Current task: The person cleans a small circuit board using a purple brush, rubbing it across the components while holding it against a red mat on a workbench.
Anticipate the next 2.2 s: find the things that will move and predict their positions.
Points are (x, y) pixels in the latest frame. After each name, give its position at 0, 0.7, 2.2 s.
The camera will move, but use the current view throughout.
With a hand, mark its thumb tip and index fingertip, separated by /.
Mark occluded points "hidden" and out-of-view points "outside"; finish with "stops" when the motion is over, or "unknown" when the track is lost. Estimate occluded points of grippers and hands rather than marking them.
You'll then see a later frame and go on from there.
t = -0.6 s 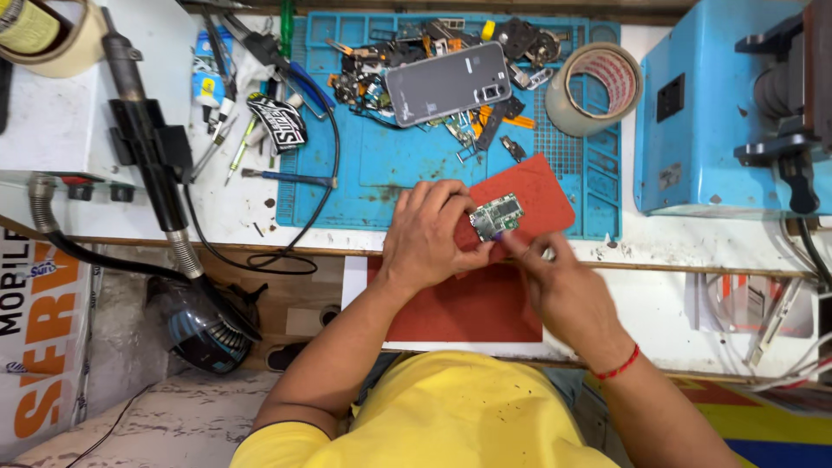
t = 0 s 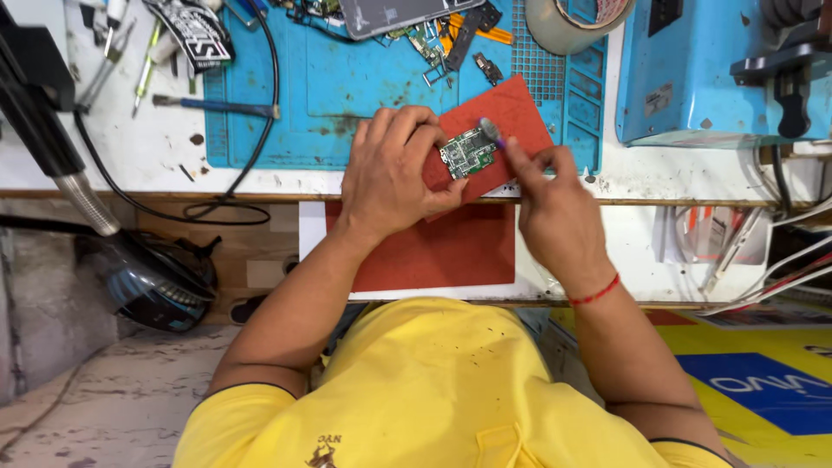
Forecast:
purple cleaning brush: (499, 142) (464, 148) (496, 136)
left hand: (459, 184)/(440, 142) (460, 184)/(437, 122) (456, 185)/(438, 145)
right hand: (522, 192)/(499, 153) (500, 193)/(474, 158) (530, 182)/(503, 142)

